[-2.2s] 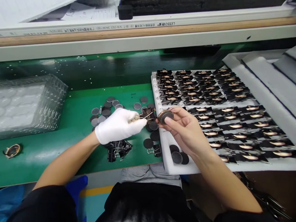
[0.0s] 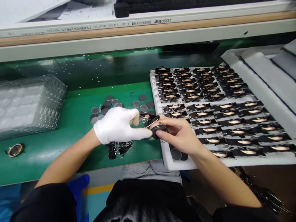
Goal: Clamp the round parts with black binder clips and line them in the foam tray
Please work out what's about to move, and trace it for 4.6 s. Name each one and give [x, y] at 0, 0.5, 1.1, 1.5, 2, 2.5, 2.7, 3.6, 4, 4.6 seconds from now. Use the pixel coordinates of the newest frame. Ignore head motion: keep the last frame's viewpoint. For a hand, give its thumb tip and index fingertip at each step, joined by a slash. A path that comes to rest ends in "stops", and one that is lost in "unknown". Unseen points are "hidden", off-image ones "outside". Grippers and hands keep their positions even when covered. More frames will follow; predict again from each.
rose-gold round watch case: [159, 129] [173, 126] [170, 136] [171, 132] [188, 141] [196, 146] [179, 130] stops
black binder clip: [154, 120] [184, 128] [182, 134] [188, 139] [194, 145] [201, 147] [184, 128] hidden hidden hidden
black binder clip: hidden [154, 127] [163, 140] [163, 133] [174, 142] [182, 144] [170, 131] hidden hidden hidden
left hand: [146, 131]/[131, 125] [150, 135]/[132, 134] [157, 149]/[139, 146] [162, 131]/[152, 145] [174, 145]/[168, 145] [181, 149]/[176, 142] [171, 134]/[167, 127] [163, 135]/[158, 131] [163, 136]/[160, 135] [165, 180]/[164, 167]
right hand: [154, 131]/[149, 130] [170, 131]/[164, 127] [173, 141]/[169, 141] [179, 134]/[178, 129] [197, 154]/[205, 130] [207, 153]/[212, 143] [210, 165]/[217, 162] [172, 153]/[169, 142] [173, 154]/[169, 143] [178, 162]/[174, 150]

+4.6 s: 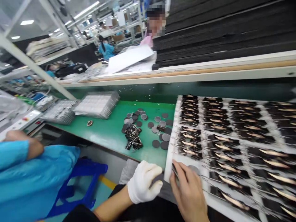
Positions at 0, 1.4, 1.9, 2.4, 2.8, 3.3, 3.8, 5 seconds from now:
rose-gold round watch case: [90, 123] [100, 122] [141, 117] [154, 111] [160, 128] [160, 136] [159, 142] [159, 142]
dark round pad: [175, 171] hidden hidden hidden [159, 131] [161, 136] [159, 142] [159, 143]
left hand: [158, 180]/[160, 169] [99, 122]/[100, 120] [139, 114]/[147, 114] [155, 106]/[161, 109] [158, 123]/[166, 126] [155, 131]/[167, 123] [161, 128]/[160, 123] [154, 144]/[143, 133]

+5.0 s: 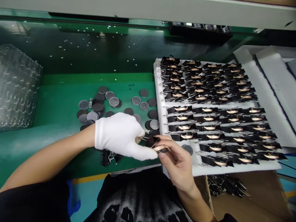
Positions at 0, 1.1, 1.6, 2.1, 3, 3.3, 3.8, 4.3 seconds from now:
rose-gold round watch case: [160, 149] [178, 141] [176, 139] [184, 142] [157, 153] [148, 155] [174, 140] [168, 141]
black binder clip: [152, 141] [164, 138] [167, 139] [174, 147] [147, 158] [138, 158] [173, 147] [164, 152]
black binder clip: hidden hidden hidden hidden [133, 121] [142, 138] [167, 126] [159, 129]
dark round pad: [162, 151] [178, 142] [176, 141] [170, 145] [158, 155] [148, 157] [176, 143] [169, 144]
left hand: [155, 155]/[128, 141] [154, 145]/[134, 140] [154, 145]/[139, 143] [124, 160]/[122, 147] [135, 116]/[128, 118] [145, 133]/[138, 135] [164, 146]/[138, 139] [152, 141]/[129, 137]
right hand: [159, 151]/[155, 148] [176, 139]/[174, 134] [175, 140]/[175, 134] [187, 139]/[181, 144] [152, 155]/[150, 153] [143, 156]/[142, 153] [177, 141]/[165, 137] [170, 142]/[164, 141]

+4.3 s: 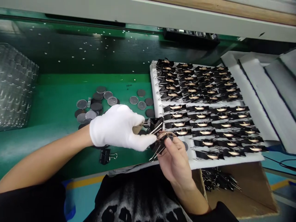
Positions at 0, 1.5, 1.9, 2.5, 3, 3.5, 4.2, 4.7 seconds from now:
rose-gold round watch case: [165, 136] [179, 131] [183, 132] [181, 134] [178, 136] [178, 125] [183, 140] [195, 146]
black binder clip: [157, 125] [194, 132] [201, 134] [196, 132] [194, 135] [192, 138] [190, 142] [202, 151]
black binder clip: hidden [165, 134] [168, 135] [167, 139] [167, 140] [166, 130] [169, 139] [181, 142]
left hand: [151, 136]/[129, 133] [155, 140]/[133, 139] [156, 141]/[134, 139] [158, 144]/[139, 144] [160, 148]/[139, 144] [164, 125]/[153, 148] [165, 144]/[159, 143] [187, 150]/[181, 147]
right hand: [167, 136]/[162, 135] [176, 134]/[171, 129] [186, 131]/[176, 134] [180, 133]/[172, 136] [177, 137]/[169, 136] [182, 128]/[178, 120] [175, 148]/[171, 139] [185, 160]/[183, 157]

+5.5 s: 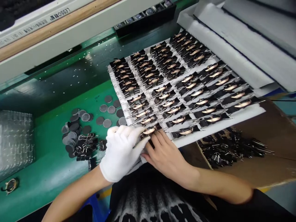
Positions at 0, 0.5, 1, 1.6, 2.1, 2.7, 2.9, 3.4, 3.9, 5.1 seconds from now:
rose-gold round watch case: [149, 131] [148, 127] [155, 130] [153, 131] stops
black binder clip: [142, 135] [141, 131] [148, 133] [146, 133] [143, 135] [143, 135] [143, 135] [143, 135] hidden hidden
dark round pad: hidden hidden hidden hidden hidden hidden hidden hidden [128, 161] [96, 135]
left hand: [145, 137]/[142, 130] [142, 133]/[140, 126] [149, 134]/[147, 127] [142, 136]/[136, 132] [141, 139]/[132, 136] [142, 142]/[133, 136] [138, 140]/[134, 132] [139, 139]/[134, 128] [77, 122]/[77, 114] [47, 132]/[49, 125]
right hand: [143, 151]/[146, 140] [138, 153]/[143, 143] [141, 152]/[148, 152] [142, 147]/[148, 150] [144, 147]/[149, 153] [144, 149]/[150, 154] [144, 149]/[149, 153] [142, 145]/[148, 150] [114, 147]/[132, 161] [93, 134]/[95, 131]

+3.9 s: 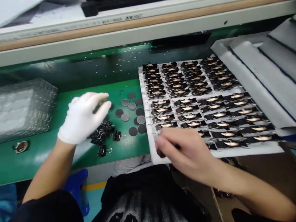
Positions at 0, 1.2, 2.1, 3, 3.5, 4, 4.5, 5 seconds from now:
rose-gold round watch case: [21, 147] [21, 147] [38, 152] [153, 138] [145, 142] [150, 150] [150, 144] [146, 147]
black binder clip: hidden hidden hidden hidden hidden hidden [120, 135] [137, 141]
dark round pad: [161, 151] [114, 123] [138, 153] [153, 141] [145, 143] [151, 149] [150, 144] [148, 148]
left hand: [109, 105]/[109, 99] [71, 106]/[73, 101] [47, 145]/[30, 143] [151, 142]/[150, 123] [146, 146]/[137, 122] [120, 122]/[114, 117] [125, 136]/[110, 143] [124, 138]/[123, 151]
right hand: [152, 135]/[161, 153] [113, 121]/[113, 119] [137, 159]/[126, 150] [155, 144]/[160, 130] [151, 147]/[146, 137] [153, 147]/[150, 145] [152, 141]/[149, 140] [151, 146]/[145, 142]

